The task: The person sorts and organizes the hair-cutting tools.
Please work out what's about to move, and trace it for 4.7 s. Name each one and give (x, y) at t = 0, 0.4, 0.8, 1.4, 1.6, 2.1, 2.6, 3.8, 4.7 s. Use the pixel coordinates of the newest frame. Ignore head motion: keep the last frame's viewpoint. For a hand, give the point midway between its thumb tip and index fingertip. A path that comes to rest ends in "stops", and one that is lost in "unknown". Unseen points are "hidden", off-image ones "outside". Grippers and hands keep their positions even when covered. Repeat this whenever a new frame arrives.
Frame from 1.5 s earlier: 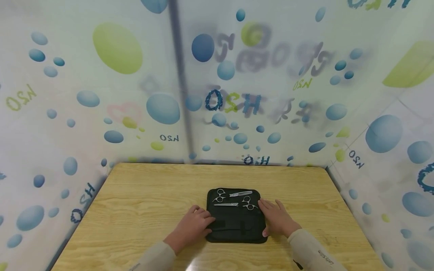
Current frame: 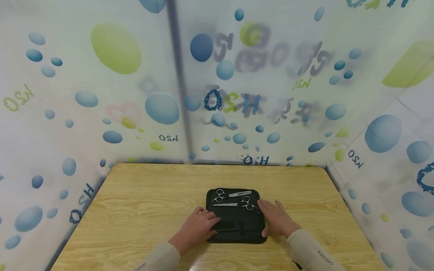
left hand: (215, 226) (215, 225) (212, 227) (213, 227) (212, 227) (211, 227) (212, 227) (203, 211) (204, 199)

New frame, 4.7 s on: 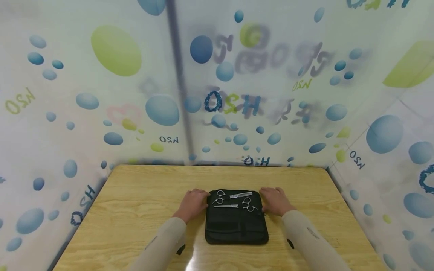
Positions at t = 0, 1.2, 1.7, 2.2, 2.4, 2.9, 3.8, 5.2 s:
left hand: (205, 200) (206, 199) (206, 196) (206, 195) (206, 195) (206, 195) (205, 201) (204, 226)
right hand: (257, 200) (256, 200) (256, 199) (257, 198) (258, 196) (258, 196) (258, 202) (262, 225)

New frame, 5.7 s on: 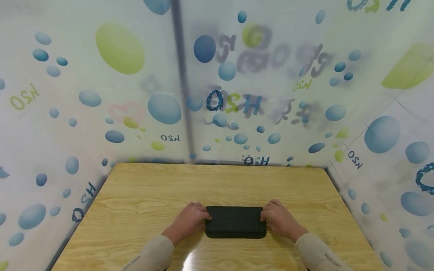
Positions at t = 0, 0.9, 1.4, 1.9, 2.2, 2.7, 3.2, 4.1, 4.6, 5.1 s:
left hand: (205, 224) (217, 215) (228, 226) stops
right hand: (261, 224) (262, 209) (260, 210) (261, 210) (261, 210) (263, 212) (265, 213) (264, 215) (266, 217) (267, 221)

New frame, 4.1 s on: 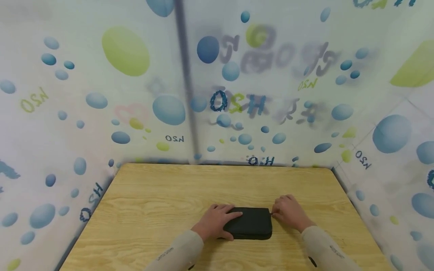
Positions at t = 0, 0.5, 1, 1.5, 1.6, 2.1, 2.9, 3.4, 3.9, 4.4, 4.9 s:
right hand: (268, 216) (271, 218) (272, 222) (272, 227) (272, 228) (272, 230) (273, 232) (272, 236) (267, 241) (263, 242) (263, 242)

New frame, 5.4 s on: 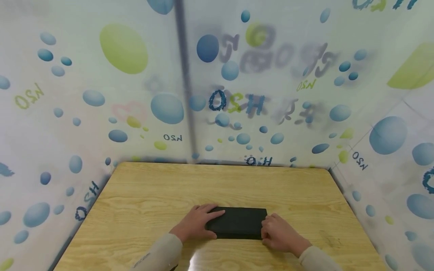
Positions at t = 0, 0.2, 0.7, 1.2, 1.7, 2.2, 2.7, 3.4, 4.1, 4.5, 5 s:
black zippered tool case: (238, 223) (238, 223) (238, 223) (238, 223) (237, 223) (237, 223) (238, 223) (234, 215) (235, 209) stops
right hand: (259, 243) (256, 243) (251, 243) (248, 243) (247, 242) (247, 242) (246, 242) (249, 227) (249, 209) (247, 203) (249, 203)

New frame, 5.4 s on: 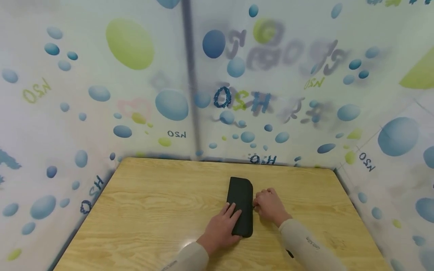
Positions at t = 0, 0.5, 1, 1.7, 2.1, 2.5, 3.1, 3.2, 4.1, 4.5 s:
right hand: (252, 208) (252, 209) (252, 212) (252, 215) (252, 217) (252, 222) (253, 224) (252, 224) (254, 223) (254, 228)

